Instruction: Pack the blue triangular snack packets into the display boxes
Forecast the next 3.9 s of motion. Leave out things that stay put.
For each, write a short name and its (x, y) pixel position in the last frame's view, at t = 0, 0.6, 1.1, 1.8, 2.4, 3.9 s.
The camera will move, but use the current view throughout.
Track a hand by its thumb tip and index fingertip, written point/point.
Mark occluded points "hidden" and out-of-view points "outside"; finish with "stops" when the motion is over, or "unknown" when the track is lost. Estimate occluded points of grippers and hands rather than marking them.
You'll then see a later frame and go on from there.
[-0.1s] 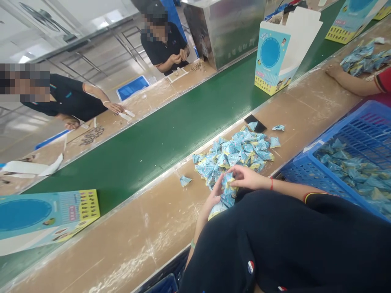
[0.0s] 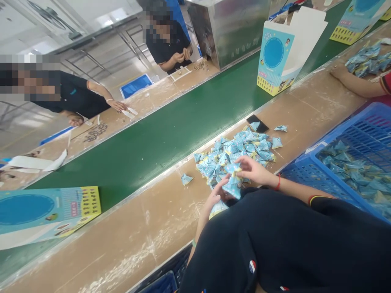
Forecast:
blue and yellow snack packet: (218, 209) (221, 205) (225, 202) (229, 202) (228, 203) (228, 208)
left hand: (218, 196)/(228, 180) (227, 191)/(230, 182) (229, 186)/(225, 178) (236, 186)/(237, 184) (235, 187)/(236, 180) (236, 194)/(233, 183)
right hand: (235, 176)/(236, 164) (239, 170)/(234, 170) (241, 163)/(237, 165) (226, 172)/(227, 166) (233, 172)/(225, 167) (232, 176)/(231, 162)

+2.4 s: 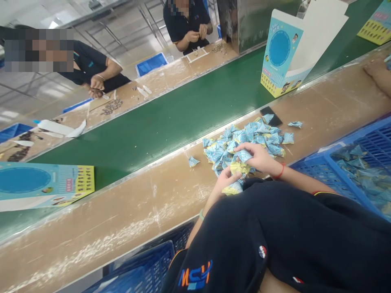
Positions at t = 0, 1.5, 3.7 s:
blue and yellow snack packet: (233, 188) (234, 201) (161, 218)
blue triangular snack packet: (243, 155) (243, 155) (267, 121)
left hand: (242, 174)/(242, 168) (243, 179)/(240, 170) (177, 219)/(171, 219)
right hand: (241, 159)/(234, 154) (242, 161)/(242, 149) (266, 123)/(266, 106)

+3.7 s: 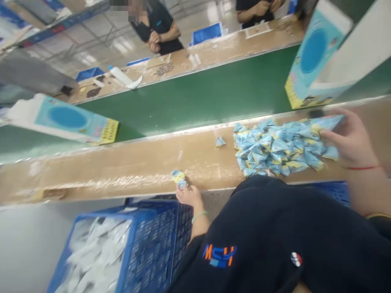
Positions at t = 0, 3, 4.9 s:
blue and yellow snack packet: (179, 178) (171, 176) (171, 176)
right hand: (324, 126)/(332, 106) (359, 189)/(361, 194) unknown

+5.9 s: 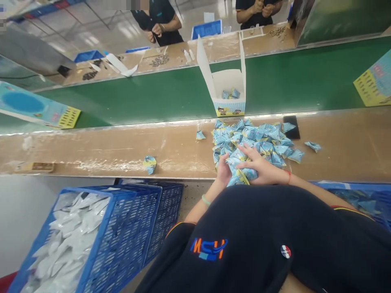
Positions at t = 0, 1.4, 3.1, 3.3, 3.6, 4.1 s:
handful of blue snack packets: (240, 167) (234, 162) hidden (234, 170) stops
blue triangular snack packet: hidden hidden (242, 154) (256, 143) (308, 120) (283, 135)

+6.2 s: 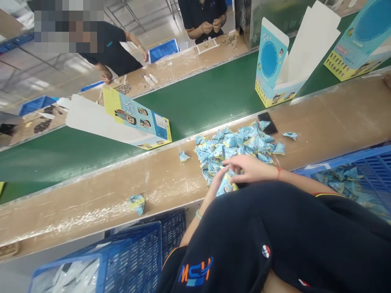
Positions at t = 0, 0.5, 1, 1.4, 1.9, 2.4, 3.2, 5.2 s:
blue triangular snack packet: hidden (236, 178) (291, 120) (261, 138) hidden hidden hidden hidden
blue triangular snack packet: hidden hidden (220, 171) (220, 169) (237, 155) outside hidden hidden
right hand: (230, 176)/(226, 165) (238, 175)/(230, 164) (296, 126)/(294, 115) (258, 140)/(259, 128) (237, 159)/(238, 158) (352, 123)/(313, 121) (257, 154)/(257, 156) (298, 190)/(303, 192)

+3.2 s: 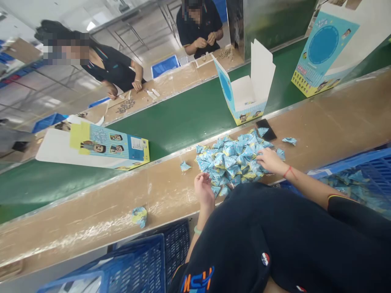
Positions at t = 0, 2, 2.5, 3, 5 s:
handful of blue snack packets: hidden hidden hidden (329, 195) (216, 182)
right hand: (256, 161)/(257, 163) (302, 196)/(307, 197) (289, 194)/(293, 196) (332, 191)/(331, 192) (261, 146)/(266, 145)

